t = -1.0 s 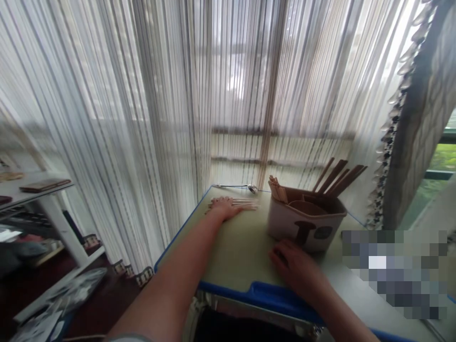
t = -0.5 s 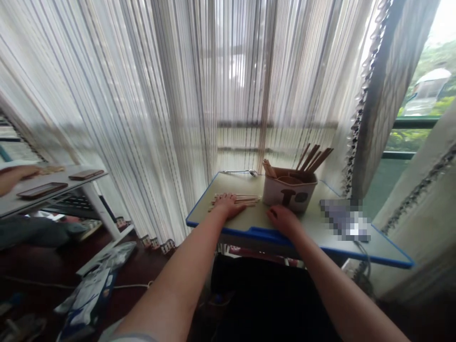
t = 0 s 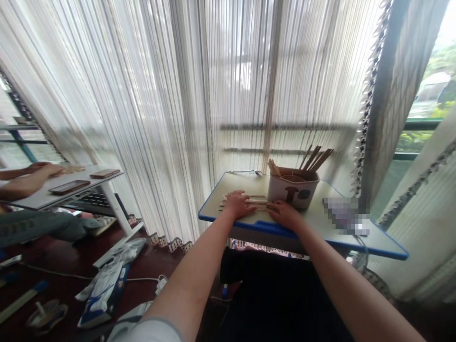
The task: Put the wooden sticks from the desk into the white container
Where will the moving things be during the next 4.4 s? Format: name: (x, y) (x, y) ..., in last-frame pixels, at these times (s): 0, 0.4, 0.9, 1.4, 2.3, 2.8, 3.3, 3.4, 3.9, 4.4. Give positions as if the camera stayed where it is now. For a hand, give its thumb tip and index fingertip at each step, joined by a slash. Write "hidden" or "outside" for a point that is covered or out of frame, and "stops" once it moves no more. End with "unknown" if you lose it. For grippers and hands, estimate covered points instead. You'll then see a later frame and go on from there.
light wooden stick: hidden hidden (269, 196) (299, 201) (308, 200) (299, 197) (300, 199) (302, 199) (350, 168) (338, 158)
left hand: (256, 208)/(250, 199) (254, 211)/(251, 205) (255, 203)/(252, 204) (288, 208)/(283, 208) (284, 205)/(285, 204) (270, 199)/(277, 194) (275, 204)/(279, 201) (275, 204)/(279, 201) (270, 204)/(272, 198) (270, 204)/(271, 202)
right hand: (271, 211)/(268, 205) (276, 207)/(275, 208) (286, 199)/(286, 194) (306, 196)/(302, 196) (321, 197)/(314, 199) (321, 197)/(314, 202) (317, 195)/(312, 200) (314, 196)/(308, 201) (348, 169)/(344, 172) (336, 160)/(334, 164)

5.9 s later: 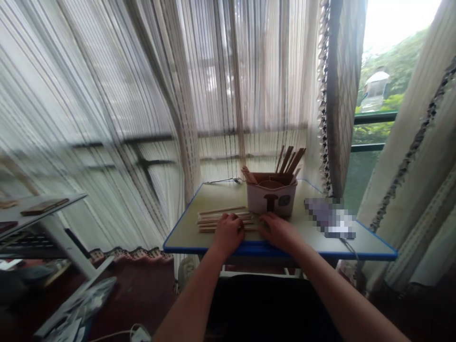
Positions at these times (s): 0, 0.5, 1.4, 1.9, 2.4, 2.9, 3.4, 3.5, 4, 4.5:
light wooden stick: hidden (255, 217) (257, 216) (263, 214) (293, 167) (294, 178) (299, 175) stops
light wooden stick: hidden hidden hidden hidden hidden hidden (243, 226) (246, 224) (257, 222) (261, 220)
left hand: (243, 229)/(244, 228) (234, 223)/(233, 216) (230, 221)/(231, 217) (235, 225)/(237, 225) (233, 229)/(235, 224) (233, 228)/(235, 228) (235, 226)/(238, 226) (237, 226)/(238, 226) (239, 228)/(239, 227) (241, 229)/(242, 226)
right hand: (262, 229)/(259, 222) (277, 212)/(273, 210) (283, 210)/(283, 208) (276, 208)/(274, 209) (298, 161)/(303, 162) (288, 182)/(291, 187) (262, 229)/(263, 226) (265, 227)/(264, 230) (282, 219)/(277, 220) (271, 223)/(269, 227)

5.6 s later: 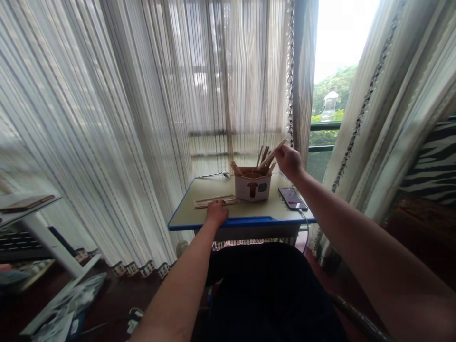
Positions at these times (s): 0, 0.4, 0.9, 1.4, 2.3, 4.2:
light wooden stick: (274, 154) (270, 167) hidden hidden hidden hidden
light wooden stick: hidden hidden hidden (228, 208) (241, 204) (271, 170)
right hand: (276, 151)/(276, 154) (266, 168)/(270, 171) (242, 206)/(244, 203) (243, 209)/(244, 207) (255, 201)/(255, 197) (267, 181)/(267, 183)

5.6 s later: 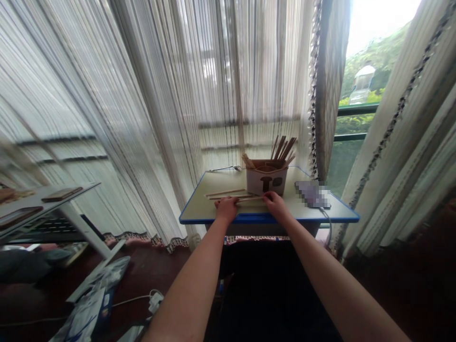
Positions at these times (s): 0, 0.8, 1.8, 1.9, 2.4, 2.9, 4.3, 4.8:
light wooden stick: (247, 199) (251, 197) (288, 159) (286, 160) hidden hidden hidden hidden
light wooden stick: hidden hidden (228, 197) (228, 198) (235, 204) (244, 207) (297, 142) (294, 142)
left hand: (234, 205)/(239, 201) (236, 203)/(241, 200) (240, 202)/(234, 196) (240, 202)/(233, 195) (238, 203)/(235, 200) (240, 203)/(239, 204) stops
right hand: (265, 198)/(263, 196) (266, 196)/(264, 195) (296, 156)/(295, 153) (287, 166)/(288, 156) (270, 199)/(269, 193) (260, 202)/(257, 201) (320, 127)/(320, 125) (310, 134)/(309, 132)

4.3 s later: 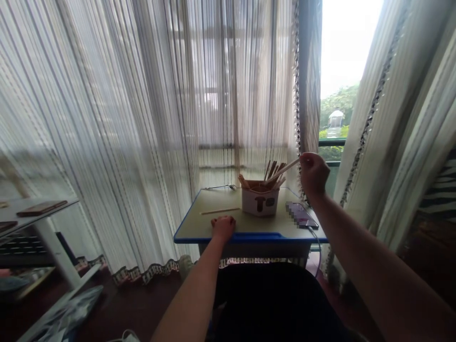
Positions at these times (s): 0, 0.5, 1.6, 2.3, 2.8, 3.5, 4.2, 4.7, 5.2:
light wooden stick: (221, 211) (221, 211) (221, 211) (224, 212) (232, 220) (240, 219) (251, 214) (274, 191) (276, 173)
left hand: (234, 220)/(234, 223) (235, 220)/(234, 223) (237, 222)/(234, 220) (225, 215)/(221, 213) (229, 218)/(228, 218) (234, 220)/(234, 220) stops
right hand: (303, 157)/(303, 156) (296, 162)/(295, 160) (263, 216)/(263, 216) (262, 217)/(266, 221) (261, 218)/(264, 221) (261, 219)/(259, 218) (271, 209)/(268, 208) (291, 182)/(290, 181) (283, 163)/(285, 163)

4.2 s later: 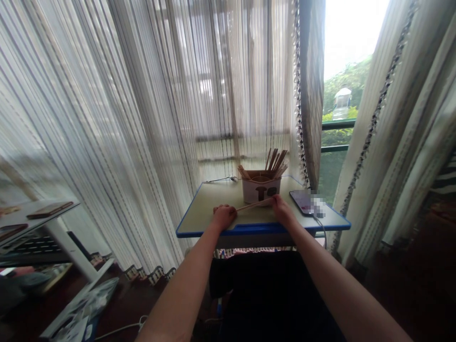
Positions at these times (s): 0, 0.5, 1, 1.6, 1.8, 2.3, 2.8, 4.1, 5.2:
light wooden stick: (253, 205) (276, 180) (277, 161) hidden hidden hidden hidden hidden hidden
long metal spoon: (222, 180) (222, 180) (222, 180) (222, 180) (222, 180) (222, 180) (221, 179) (218, 188) (214, 204)
left hand: (237, 212)/(236, 213) (237, 211)/(236, 211) (237, 212)/(236, 211) (234, 210)/(232, 208) (221, 203)/(216, 199) (213, 192)/(206, 189) (213, 188)/(207, 186) (206, 191)/(205, 189) (203, 207)/(201, 205)
right hand: (273, 199)/(271, 198) (294, 169)/(292, 169) (285, 149)/(287, 150) (267, 167)/(268, 160) (241, 182)/(238, 176) (219, 188)/(217, 180) (219, 179)/(219, 179) (219, 188)/(217, 185) (224, 203)/(226, 204)

